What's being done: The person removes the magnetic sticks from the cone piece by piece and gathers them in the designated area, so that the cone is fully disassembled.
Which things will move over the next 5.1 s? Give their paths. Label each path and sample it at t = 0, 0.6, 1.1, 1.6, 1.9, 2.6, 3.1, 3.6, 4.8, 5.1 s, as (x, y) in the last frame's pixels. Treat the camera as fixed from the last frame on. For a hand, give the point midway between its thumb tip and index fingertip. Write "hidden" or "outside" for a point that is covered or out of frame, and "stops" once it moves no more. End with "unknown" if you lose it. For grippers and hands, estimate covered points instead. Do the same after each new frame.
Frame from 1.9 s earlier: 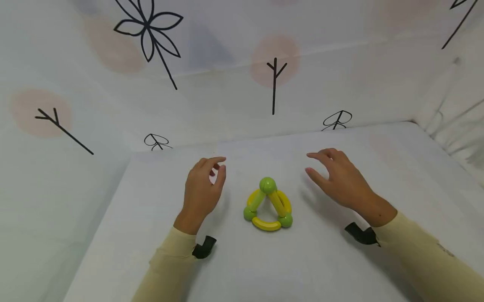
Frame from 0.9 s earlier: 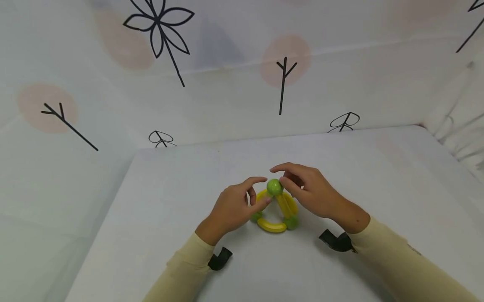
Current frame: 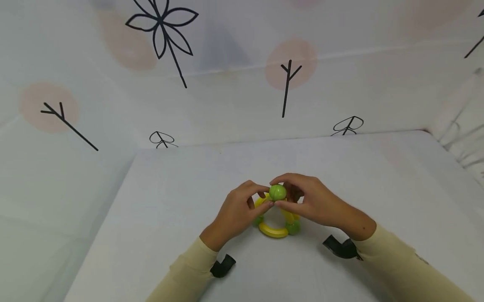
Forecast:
green magnetic ball: (278, 193) (278, 192) (279, 192) (280, 192) (280, 192) (282, 188) (296, 170) (304, 173) (308, 181) (308, 181)
right hand: (281, 197) (281, 196) (282, 195) (283, 195) (284, 194) (286, 188) (299, 170) (309, 175) (302, 204) (296, 223)

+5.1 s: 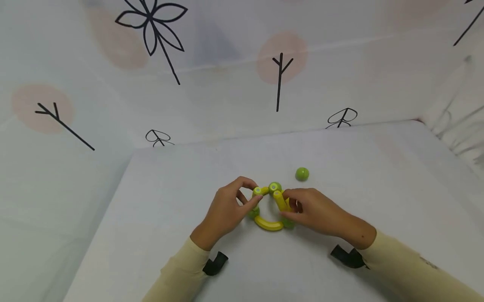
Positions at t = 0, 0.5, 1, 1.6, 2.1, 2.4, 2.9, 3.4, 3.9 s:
lime straight magnetic stick: (275, 187) (275, 187) (275, 187) (275, 187) (275, 187) (275, 187) (275, 187) (271, 176) (277, 171)
yellow straight magnetic stick: (281, 202) (302, 194) (310, 196) (310, 202) (308, 206) (307, 205) (319, 211) stops
lime straight magnetic stick: (257, 194) (254, 194) (246, 196) (242, 207) (242, 209) (242, 210) (246, 213) stops
green magnetic ball: (276, 189) (276, 189) (276, 189) (276, 189) (276, 189) (276, 189) (276, 189) (276, 189) (271, 178)
left hand: (267, 195) (262, 193) (251, 196) (249, 212) (249, 214) (249, 215) (259, 192) (271, 180) (277, 184)
right hand: (290, 215) (306, 205) (313, 204) (315, 208) (314, 211) (313, 211) (295, 188) (277, 181) (284, 174)

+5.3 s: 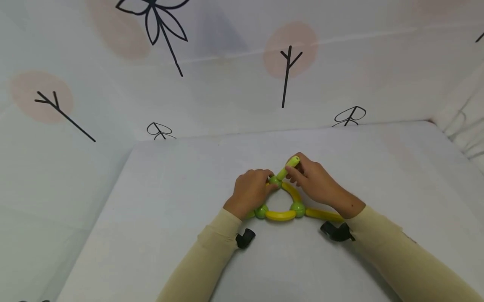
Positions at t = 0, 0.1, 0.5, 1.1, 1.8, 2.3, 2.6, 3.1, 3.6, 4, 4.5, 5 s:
lime straight magnetic stick: (288, 168) (297, 156) (329, 144) (341, 162) (338, 173) stops
yellow straight magnetic stick: (324, 216) (324, 216) (324, 216) (324, 216) (324, 216) (324, 216) (324, 216) (324, 216) (325, 214) (324, 214) (324, 214) (331, 185)
left hand: (283, 184) (282, 184) (283, 184) (283, 184) (283, 184) (283, 183) (288, 177) (306, 199) (311, 210) stops
right hand: (296, 165) (302, 157) (331, 141) (340, 159) (339, 171) (343, 158) (337, 158) (322, 195) (327, 218) (328, 221) (329, 219) (332, 188)

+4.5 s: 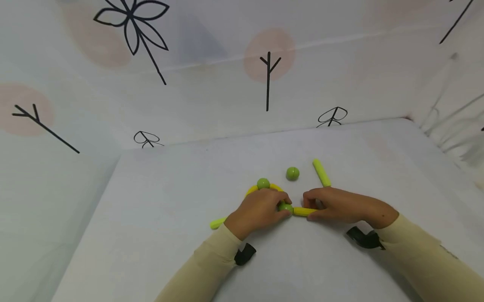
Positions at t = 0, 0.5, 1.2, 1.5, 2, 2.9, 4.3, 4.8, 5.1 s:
yellow straight magnetic stick: (306, 212) (313, 185) (333, 166) (330, 169) (329, 172) stops
lime straight magnetic stick: (218, 223) (218, 223) (218, 223) (218, 223) (218, 223) (218, 223) (236, 186) (262, 191) (271, 200)
green magnetic ball: (286, 209) (286, 210) (286, 210) (285, 209) (286, 209) (283, 212) (245, 242) (222, 232) hidden
green magnetic ball: (263, 184) (263, 184) (263, 184) (263, 184) (263, 184) (263, 184) (274, 219) (255, 245) (243, 247)
yellow curved magnetic stick: hidden hidden hidden hidden hidden (273, 218) (240, 229) (237, 206) (242, 204)
yellow curved magnetic stick: (276, 187) (276, 187) (276, 187) (276, 187) (276, 187) (272, 195) (263, 240) (231, 248) (225, 245)
yellow curved magnetic stick: (252, 190) (252, 190) (252, 190) (252, 190) (252, 190) (252, 190) (261, 204) (260, 220) (257, 226)
left hand: (297, 211) (296, 211) (296, 211) (296, 211) (296, 211) (278, 219) (247, 213) (245, 208) (249, 207)
right hand: (315, 218) (317, 187) (340, 161) (337, 167) (336, 171) (281, 187) (280, 220) (268, 250) (261, 258)

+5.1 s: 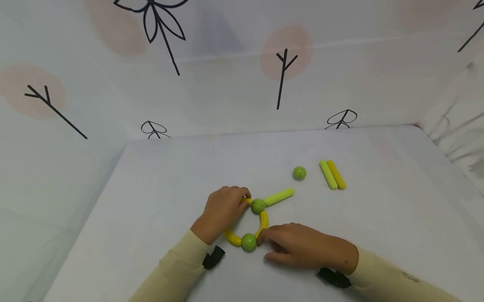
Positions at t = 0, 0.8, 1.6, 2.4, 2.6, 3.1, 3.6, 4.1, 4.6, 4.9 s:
lime straight magnetic stick: (279, 197) (270, 202) (277, 213) (279, 214) (280, 212) (283, 211) (284, 211) (299, 181) (336, 154) (343, 162)
left hand: (256, 203) (266, 205) (269, 208) stops
right hand: (269, 254) (281, 208) (289, 218) (288, 218) (289, 217) (291, 217) (292, 216) (305, 187) (343, 158) (352, 163)

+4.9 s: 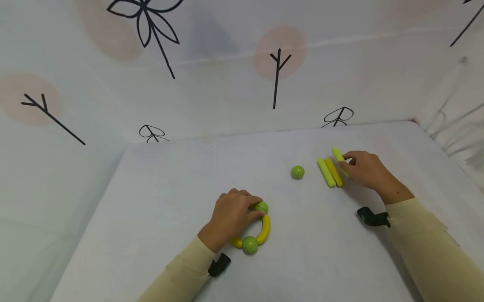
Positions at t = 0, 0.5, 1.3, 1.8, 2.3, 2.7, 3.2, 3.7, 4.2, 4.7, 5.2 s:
lime straight magnetic stick: (340, 160) (341, 168) stops
green magnetic ball: (262, 208) (262, 208) (262, 209) (261, 210) (268, 213) (274, 214) (277, 213) (279, 214) (285, 217) stops
yellow curved magnetic stick: hidden hidden (243, 205) (245, 204) (252, 205) (258, 203) (260, 202) (254, 197) (248, 197) stops
yellow curved magnetic stick: (237, 243) (237, 243) (237, 243) (232, 239) (237, 240) (241, 238) (243, 237) (241, 234) stops
yellow curved magnetic stick: (265, 230) (265, 230) (265, 230) (266, 230) (270, 235) (275, 236) stops
left hand: (270, 209) (270, 209) (246, 205) (246, 208) (254, 208) (260, 205) (262, 204) (255, 201) (250, 201) (245, 201) (246, 203)
right hand: (349, 161) (349, 165) (329, 164) (297, 189) (284, 209) (280, 215) (280, 217) (282, 217) (294, 221) (295, 226) (294, 225)

